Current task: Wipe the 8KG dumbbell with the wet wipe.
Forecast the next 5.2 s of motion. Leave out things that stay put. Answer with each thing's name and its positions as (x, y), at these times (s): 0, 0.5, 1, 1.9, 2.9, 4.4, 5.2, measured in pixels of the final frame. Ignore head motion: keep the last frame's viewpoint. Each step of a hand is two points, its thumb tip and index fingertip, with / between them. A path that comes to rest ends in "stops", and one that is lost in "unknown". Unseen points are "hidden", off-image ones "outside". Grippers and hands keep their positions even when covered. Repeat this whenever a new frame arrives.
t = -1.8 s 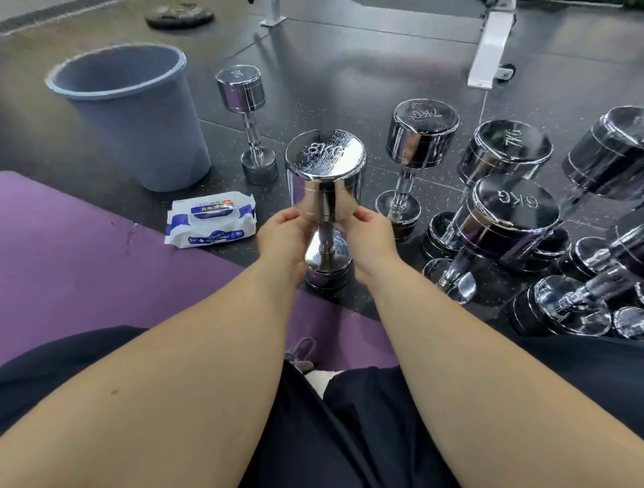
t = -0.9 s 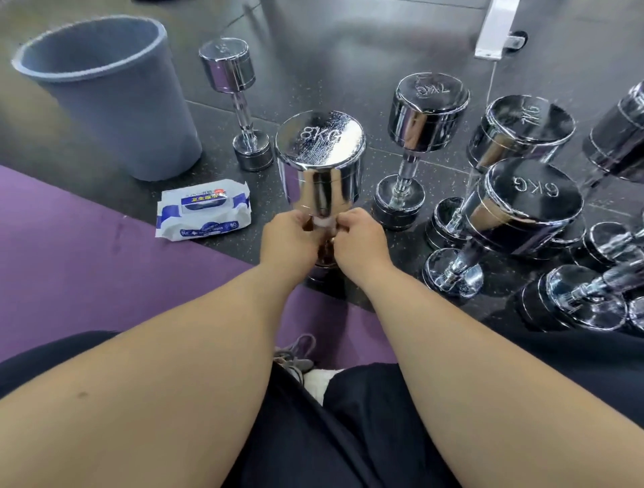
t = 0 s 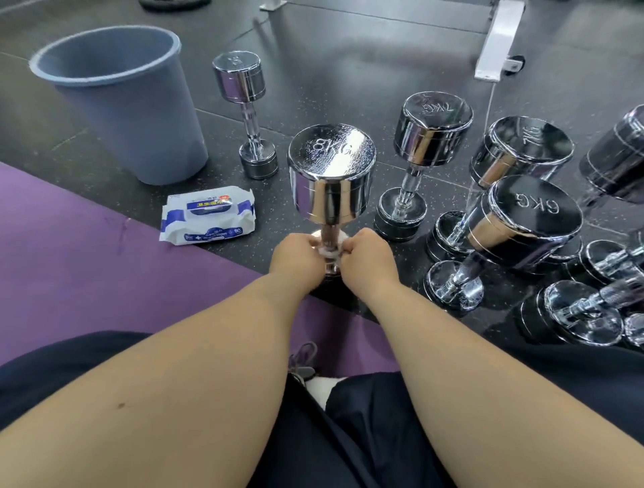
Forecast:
8KG chrome dumbbell: (331, 203) (332, 203) (331, 205) (334, 206) (332, 181) (328, 193) (336, 190)
white wet wipe: (330, 248) (344, 242) (329, 245) (335, 264) (348, 221) (346, 180) (368, 219)
left hand: (323, 256)/(331, 254) (326, 247)/(335, 236) (331, 256)/(331, 243) (292, 254)/(312, 244) (340, 193)/(338, 203) (311, 196)/(324, 203) (324, 193)/(328, 215)
right hand: (348, 253)/(342, 260) (344, 247)/(333, 253) (329, 255)/(328, 260) (349, 260)/(348, 265) (346, 215)/(344, 221) (341, 185)/(333, 186) (357, 223)/(348, 219)

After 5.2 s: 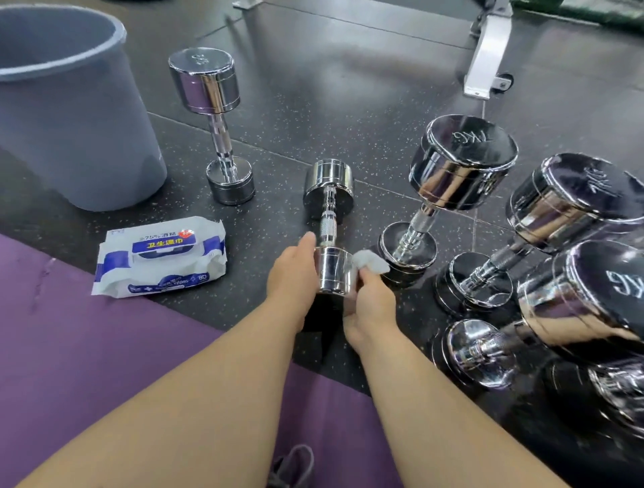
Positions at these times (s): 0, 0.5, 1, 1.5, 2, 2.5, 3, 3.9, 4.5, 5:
8KG chrome dumbbell: (330, 227) (351, 270) (365, 239) (355, 309) (361, 306) (349, 303) (353, 296) (353, 289) (346, 282) (360, 286)
white wet wipe: (369, 263) (400, 173) (439, 187) (346, 214) (395, 194) (325, 211) (350, 243) (440, 209) (434, 235) (419, 305)
left hand: (317, 235)/(319, 257) (378, 235)/(377, 255) (382, 175)/(379, 209) (322, 151)/(369, 261) (278, 179)/(329, 247) (297, 189)/(334, 252) (308, 211)/(332, 245) (302, 240)/(345, 264) (293, 226)/(325, 249) (326, 318)/(345, 308)
right hand: (356, 268)/(344, 263) (382, 190)/(390, 191) (401, 190)/(378, 182) (361, 227)/(310, 193) (408, 204)/(375, 185) (359, 216)/(316, 154) (380, 247)/(327, 192) (430, 218)/(399, 211) (409, 222)/(368, 211) (357, 319)/(356, 292)

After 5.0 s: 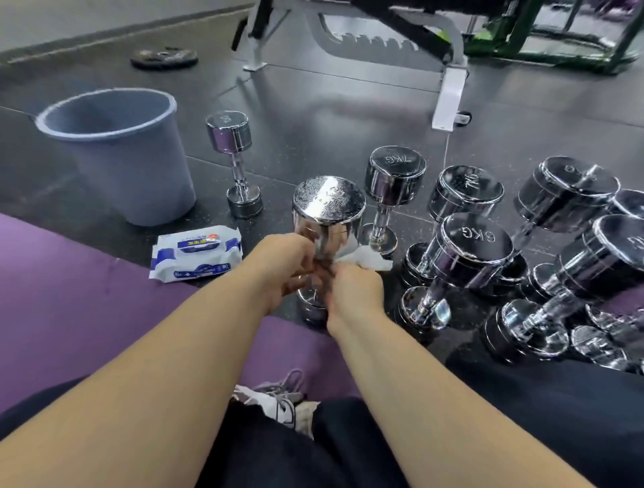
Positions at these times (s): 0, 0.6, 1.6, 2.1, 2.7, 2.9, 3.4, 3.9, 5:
white wet wipe: (364, 259) (298, 235) (322, 178) (336, 185) (312, 197) (333, 198) (339, 266) (285, 240) (294, 252)
left hand: (306, 263)/(314, 252) (285, 217)/(291, 214) (316, 190)/(322, 184) (318, 181)/(325, 169) (293, 191)/(308, 189) (289, 204)/(306, 217) (300, 246)/(317, 233) (293, 245)/(291, 237) (300, 236)/(311, 226)
right hand: (327, 270)/(325, 252) (348, 239)/(355, 228) (335, 187)/(323, 191) (351, 183)/(338, 178) (338, 190)/(319, 179) (366, 208)/(348, 193) (341, 254)/(337, 237) (334, 258)/(331, 241) (367, 230)/(346, 235)

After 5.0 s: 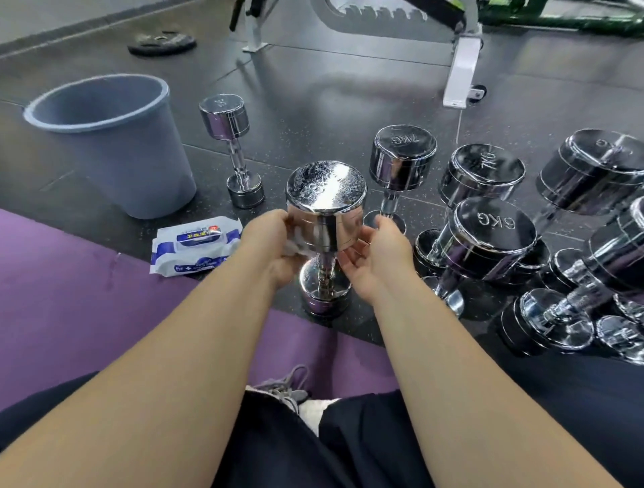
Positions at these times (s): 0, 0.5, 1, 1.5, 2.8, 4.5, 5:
8KG chrome dumbbell: (326, 233) (325, 230) (319, 233) (309, 198) (306, 211) (367, 235) (374, 214)
white wet wipe: (294, 244) (319, 243) (348, 241) (323, 216) (314, 217) hidden (423, 200)
left hand: (299, 227)/(311, 215) (304, 215)/(317, 216) (288, 202)/(297, 202) (315, 223)/(319, 229) (300, 234)/(301, 241) (338, 190)/(378, 224) (355, 180)/(395, 200)
right hand: (372, 219)/(349, 225) (352, 205)/(338, 214) (346, 231)/(332, 216) (319, 222)/(311, 227) (328, 233)/(319, 236) (397, 239)/(399, 226) (401, 221)/(403, 214)

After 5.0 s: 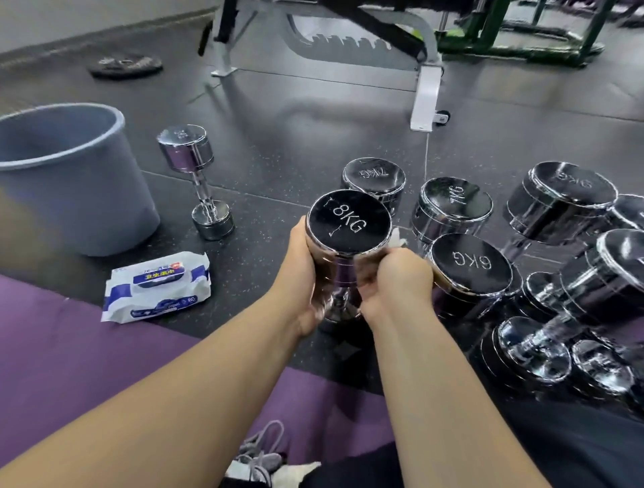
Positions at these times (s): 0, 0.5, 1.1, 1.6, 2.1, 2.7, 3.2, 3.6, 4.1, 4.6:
5KG chrome dumbbell: (198, 182) (198, 182) (198, 182) (198, 182) (196, 175) (222, 236) (236, 281) (233, 289) (234, 300) (231, 287)
white wet wipe: (395, 238) (388, 240) (335, 280) (210, 186) hidden hidden (186, 228) (202, 229) (183, 243) (214, 242)
left hand: (324, 218)/(367, 236) (307, 212)/(353, 233) (327, 290)/(337, 272) (225, 189)/(229, 193) (169, 134)/(175, 145) (193, 188)/(215, 222) (183, 231)/(193, 209) (215, 245)/(191, 181) (232, 272)/(228, 251) (239, 286)/(227, 235)
right hand: (375, 259)/(375, 254) (375, 254)/(361, 243) (347, 261)/(348, 259) (209, 202)/(191, 203) (178, 120)/(190, 146) (208, 207)/(203, 218) (257, 238)/(240, 236) (212, 232)/(198, 211) (188, 235)/(197, 250) (237, 244)/(227, 248)

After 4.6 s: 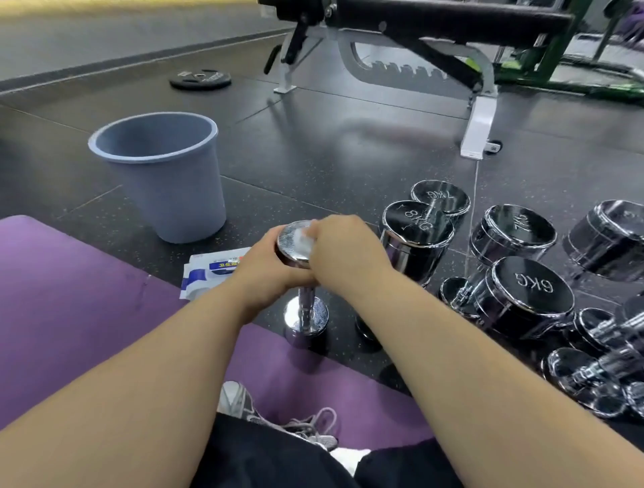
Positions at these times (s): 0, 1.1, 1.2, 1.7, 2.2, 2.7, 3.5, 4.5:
white wet wipe: (301, 240) (326, 268) (338, 247) (334, 258) (327, 274) (291, 266) hidden hidden
left hand: (318, 280)/(312, 235) (282, 247)/(304, 251) (284, 250)/(304, 251) (286, 246)/(300, 250) (279, 254)/(295, 258) (282, 284)/(302, 270) (289, 211)/(304, 228) (300, 227)/(320, 226)
right hand: (321, 244)/(309, 247) (323, 269)/(321, 250) (330, 257)/(319, 233) (321, 277)/(326, 269) (316, 291)/(321, 284) (320, 261)/(342, 250) (327, 236)/(325, 224) (327, 262)/(318, 256)

